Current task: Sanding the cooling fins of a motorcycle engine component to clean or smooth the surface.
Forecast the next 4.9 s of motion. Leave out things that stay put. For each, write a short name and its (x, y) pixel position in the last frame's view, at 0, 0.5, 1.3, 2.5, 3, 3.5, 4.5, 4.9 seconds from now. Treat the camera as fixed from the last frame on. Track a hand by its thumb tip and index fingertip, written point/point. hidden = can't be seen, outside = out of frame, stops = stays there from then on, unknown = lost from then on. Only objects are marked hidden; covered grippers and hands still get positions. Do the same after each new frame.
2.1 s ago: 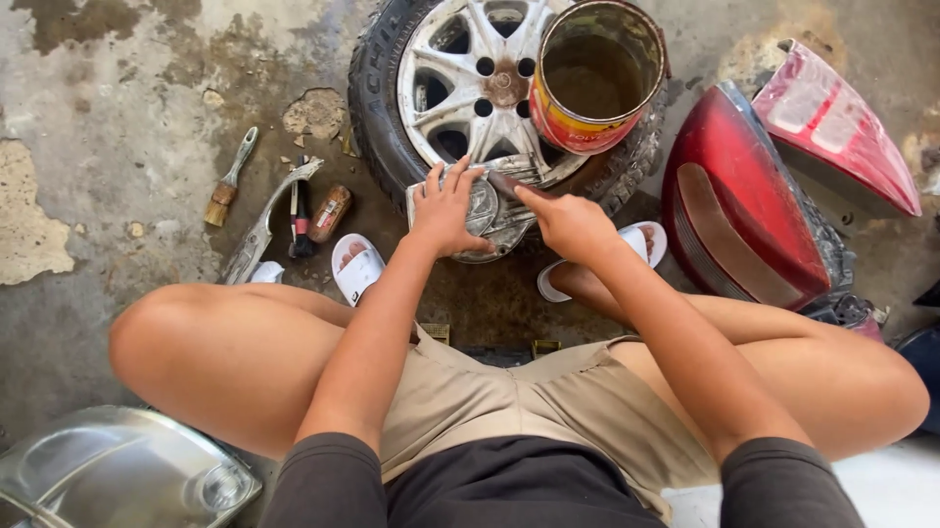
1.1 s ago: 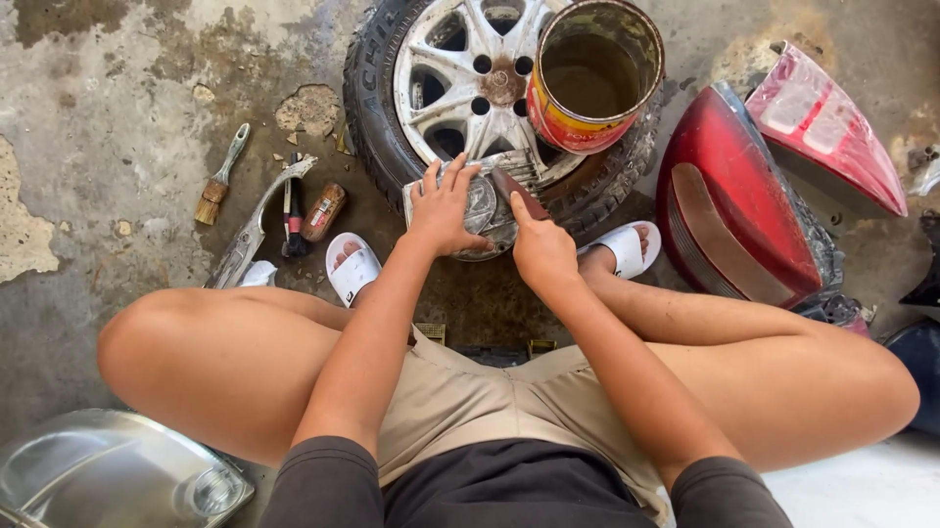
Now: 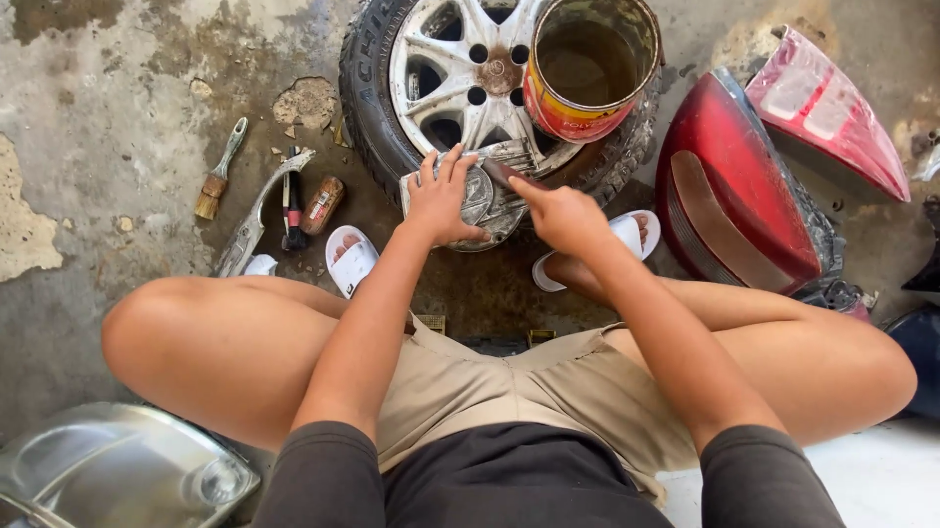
folded brown sandpaper: (505, 175) (511, 191) (512, 185) (510, 190) (517, 200) (522, 229) (517, 203) (516, 219)
right hand: (532, 207)/(514, 186) (549, 215)/(526, 196) (536, 219)/(513, 189) (520, 228)/(511, 190) (530, 239)/(520, 197) (516, 273)/(517, 228) (536, 252)/(523, 205) (541, 246)/(526, 224)

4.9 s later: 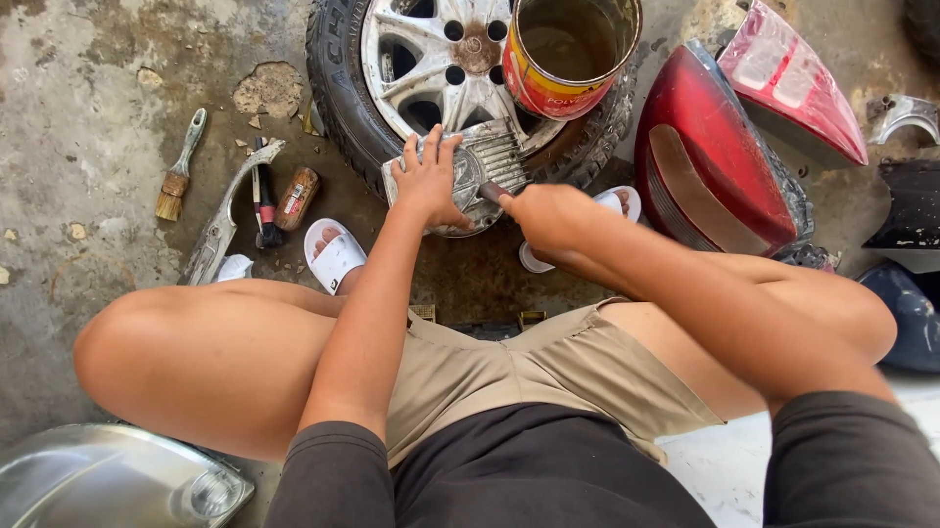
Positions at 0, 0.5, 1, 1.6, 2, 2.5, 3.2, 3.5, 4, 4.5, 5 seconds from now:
folded brown sandpaper: (498, 195) (486, 189) (497, 191) (497, 189) (531, 173) (521, 191) (533, 191) (529, 194) (530, 189) (526, 197) (534, 214)
finned silver engine cover: (460, 176) (455, 176) (458, 178) (460, 178) (454, 176) (456, 176) (443, 186) stops
left hand: (471, 225)/(456, 140) (472, 226)/(456, 139) (474, 226)/(458, 140) (474, 229)/(460, 138) (473, 226)/(456, 138) (471, 225)/(457, 139) (500, 174)/(508, 166) (504, 184)/(506, 171) (505, 174)/(510, 160) (498, 192)/(510, 162) (502, 196)/(506, 177)
right hand: (525, 221)/(508, 200) (516, 195)/(523, 204) (536, 196)/(524, 200) (527, 192)/(529, 190) (557, 173)/(547, 167) (557, 188)/(540, 187) (564, 188)/(556, 178) (545, 203)/(535, 181) (560, 199)/(549, 174) (555, 206)/(543, 186) (560, 214)/(548, 192)

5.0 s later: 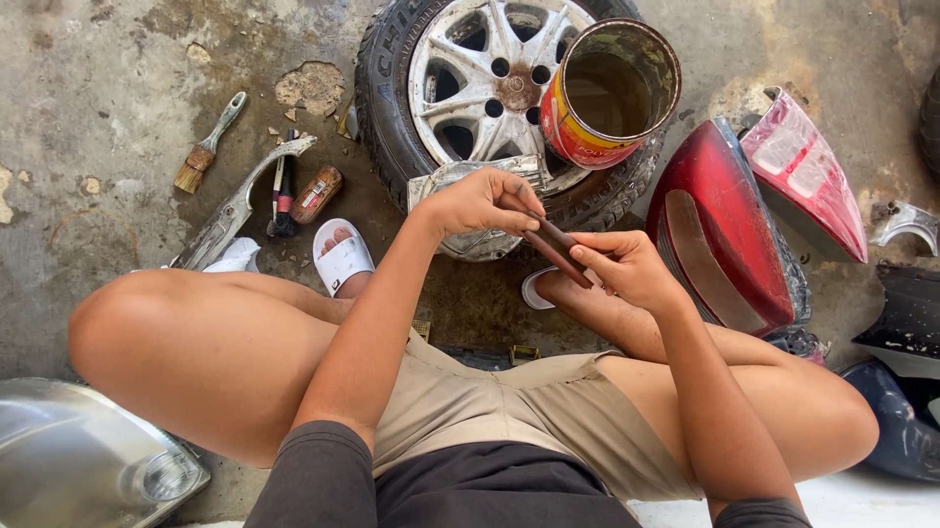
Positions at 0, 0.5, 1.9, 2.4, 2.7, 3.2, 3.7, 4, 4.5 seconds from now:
folded brown sandpaper: (557, 249) (548, 227) (525, 231) (529, 229) (530, 231) (517, 225) (516, 228) (514, 225) (526, 236)
left hand: (530, 227)/(538, 209) (504, 210)/(490, 167) (472, 238)/(508, 169) (483, 243)/(513, 168) stops
right hand: (580, 255)/(573, 232) (581, 234)/(563, 231) (558, 260)/(537, 240) (579, 250)/(542, 237) (573, 255)/(543, 242) (559, 247)/(527, 234) (560, 253)/(529, 240) (552, 252)/(522, 236) (568, 262)/(536, 245)

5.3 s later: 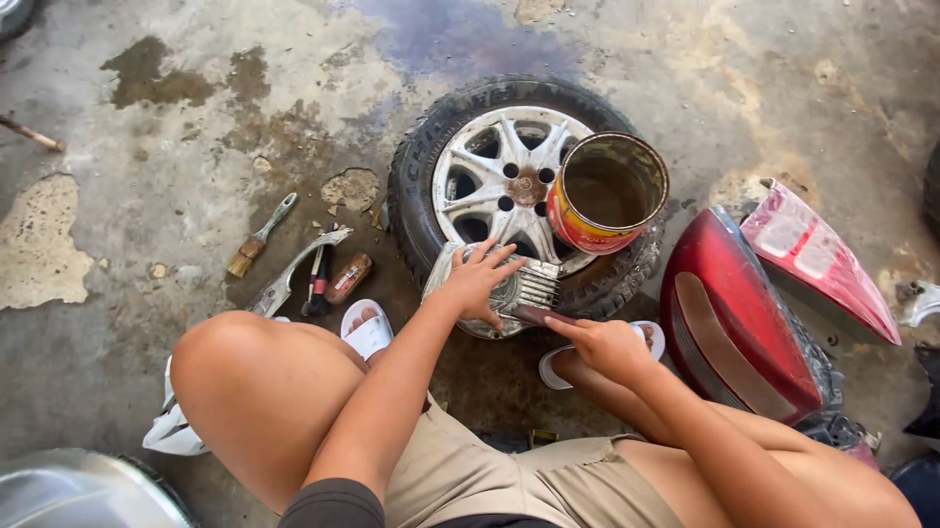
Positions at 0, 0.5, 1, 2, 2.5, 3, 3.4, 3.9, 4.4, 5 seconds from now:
left hand: (498, 331)/(524, 261) (495, 330)/(519, 258) (496, 329)/(521, 257) (497, 327)/(521, 257) (501, 326)/(521, 255) (503, 324)/(515, 253) (483, 343)/(516, 253) (468, 340)/(520, 252) (493, 335)/(521, 258) (502, 323)/(517, 254)
right hand: (580, 339)/(548, 325) (558, 335)/(529, 317) (566, 337)/(543, 324) (568, 334)/(544, 322) (558, 329)/(530, 314) (571, 335)/(544, 323) (561, 335)/(536, 321) (558, 336)/(544, 329) stops

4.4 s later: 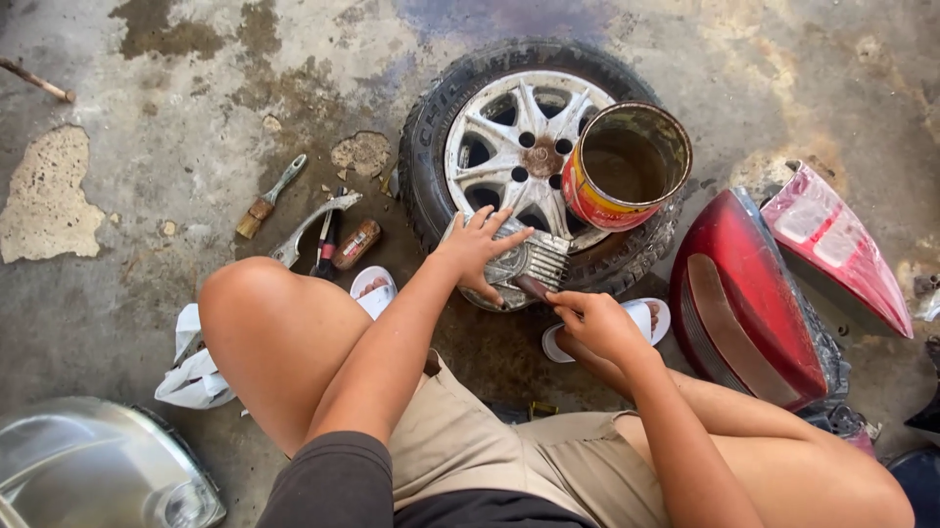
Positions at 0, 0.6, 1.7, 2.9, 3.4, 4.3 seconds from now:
left hand: (500, 307)/(531, 231) (508, 295)/(527, 226) (518, 291)/(538, 223) stops
right hand: (560, 311)/(551, 302) (563, 306)/(554, 302) (572, 301)/(562, 298) (567, 328)/(562, 305) (560, 324)/(558, 307) (579, 305)/(566, 292)

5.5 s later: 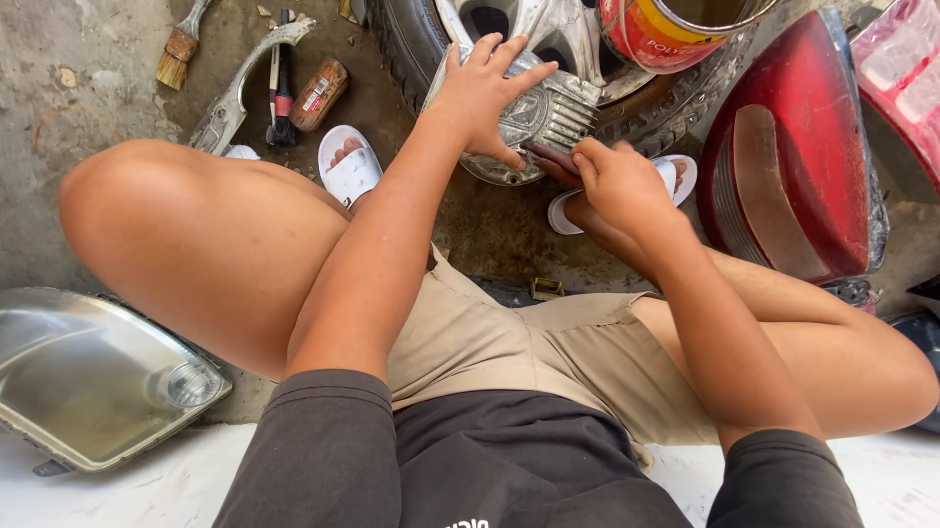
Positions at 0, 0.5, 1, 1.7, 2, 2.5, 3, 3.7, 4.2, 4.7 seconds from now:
folded brown sandpaper: (552, 158) (549, 178) (573, 160) (569, 166) (564, 154) (571, 126) (575, 129) (575, 126) (579, 129) (583, 125)
right hand: (581, 162)/(581, 158) (571, 184)/(552, 157) (575, 170)/(562, 166) (575, 170)/(564, 164) (576, 153)/(566, 139) (575, 118)/(571, 113) (578, 117)/(577, 112) (577, 121)/(579, 113) (585, 119)/(586, 114) (582, 114)/(587, 111)

